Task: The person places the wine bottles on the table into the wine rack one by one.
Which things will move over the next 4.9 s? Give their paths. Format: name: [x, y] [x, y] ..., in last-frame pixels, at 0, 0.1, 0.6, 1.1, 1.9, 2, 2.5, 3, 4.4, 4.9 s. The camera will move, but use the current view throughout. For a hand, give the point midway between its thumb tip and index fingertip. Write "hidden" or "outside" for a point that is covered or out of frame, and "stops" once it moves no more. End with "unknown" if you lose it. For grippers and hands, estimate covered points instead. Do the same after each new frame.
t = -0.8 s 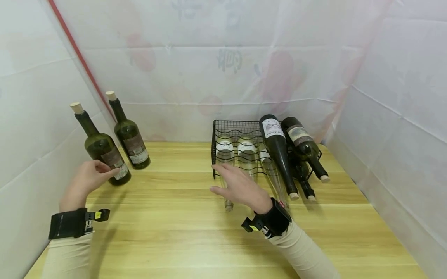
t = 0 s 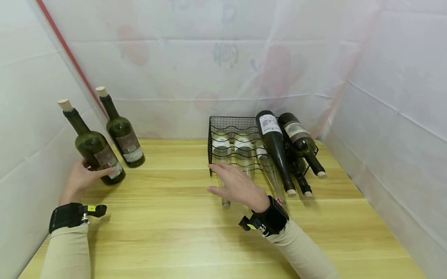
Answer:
green wine bottle with cork: [96, 151] [97, 152] [107, 152] [130, 156] [166, 168] [167, 169] [180, 176] [187, 180] [189, 183] [190, 185]
left hand: [105, 162] [106, 162] [115, 166] [132, 168] [156, 174] [157, 174] [165, 175] [173, 176] [177, 175] [177, 179]
right hand: [210, 178] [210, 179] [211, 179] [216, 179] [221, 179] [223, 175] [224, 173] [214, 187] [213, 204] [215, 204]

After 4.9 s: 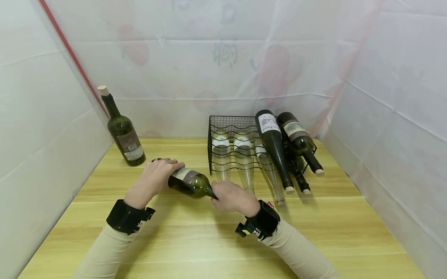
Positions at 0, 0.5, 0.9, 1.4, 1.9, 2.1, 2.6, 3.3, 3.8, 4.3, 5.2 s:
green wine bottle with cork: [190, 182] [187, 180] [190, 171] [205, 154] [222, 140] [230, 138] [237, 135] [247, 134] stops
left hand: [177, 177] [173, 173] [169, 162] [158, 152] [162, 155] [172, 159] [192, 172] stops
right hand: [214, 201] [212, 199] [217, 192] [234, 180] [246, 168] [250, 165] [254, 163] [261, 157] [255, 158] [249, 166] [254, 167]

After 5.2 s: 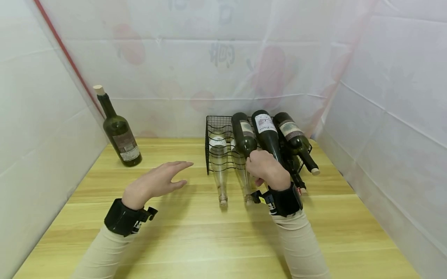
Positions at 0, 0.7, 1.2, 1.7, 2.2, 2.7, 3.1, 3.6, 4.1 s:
right hand: [252, 166] [248, 171] [248, 167] [237, 162] [215, 176] [211, 183] [211, 183] [207, 188] [204, 191]

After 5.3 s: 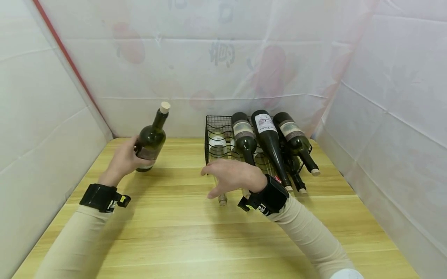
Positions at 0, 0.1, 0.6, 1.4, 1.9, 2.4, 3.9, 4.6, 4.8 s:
green wine bottle with cork: [151, 143] [154, 145] [167, 156] [179, 172] [182, 175] [183, 176] [187, 170] [194, 159] [198, 153]
left hand: [149, 152] [152, 154] [160, 162] [169, 173] [171, 175] [172, 176] [174, 166] [172, 149] [169, 145]
right hand: [207, 187] [207, 187] [213, 174] [212, 181] [211, 188] [211, 188] [215, 186] [227, 177] [230, 173]

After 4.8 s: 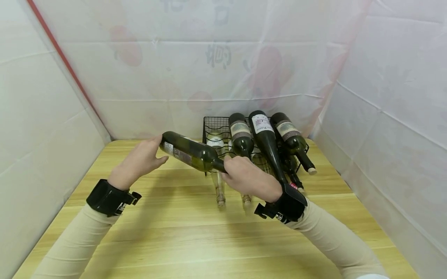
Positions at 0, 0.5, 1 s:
green wine bottle with cork: [195, 153] [203, 142] [214, 136]
left hand: [167, 146] [181, 143] [197, 128]
right hand: [227, 173] [238, 166] [244, 165]

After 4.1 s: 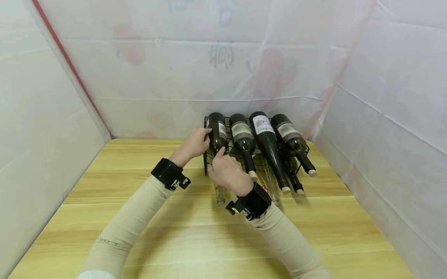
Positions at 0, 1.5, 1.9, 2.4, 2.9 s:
left hand: [213, 132] [189, 158] [193, 175] [191, 184] [190, 185]
right hand: [217, 157] [212, 174] [214, 173] [214, 171] [215, 169]

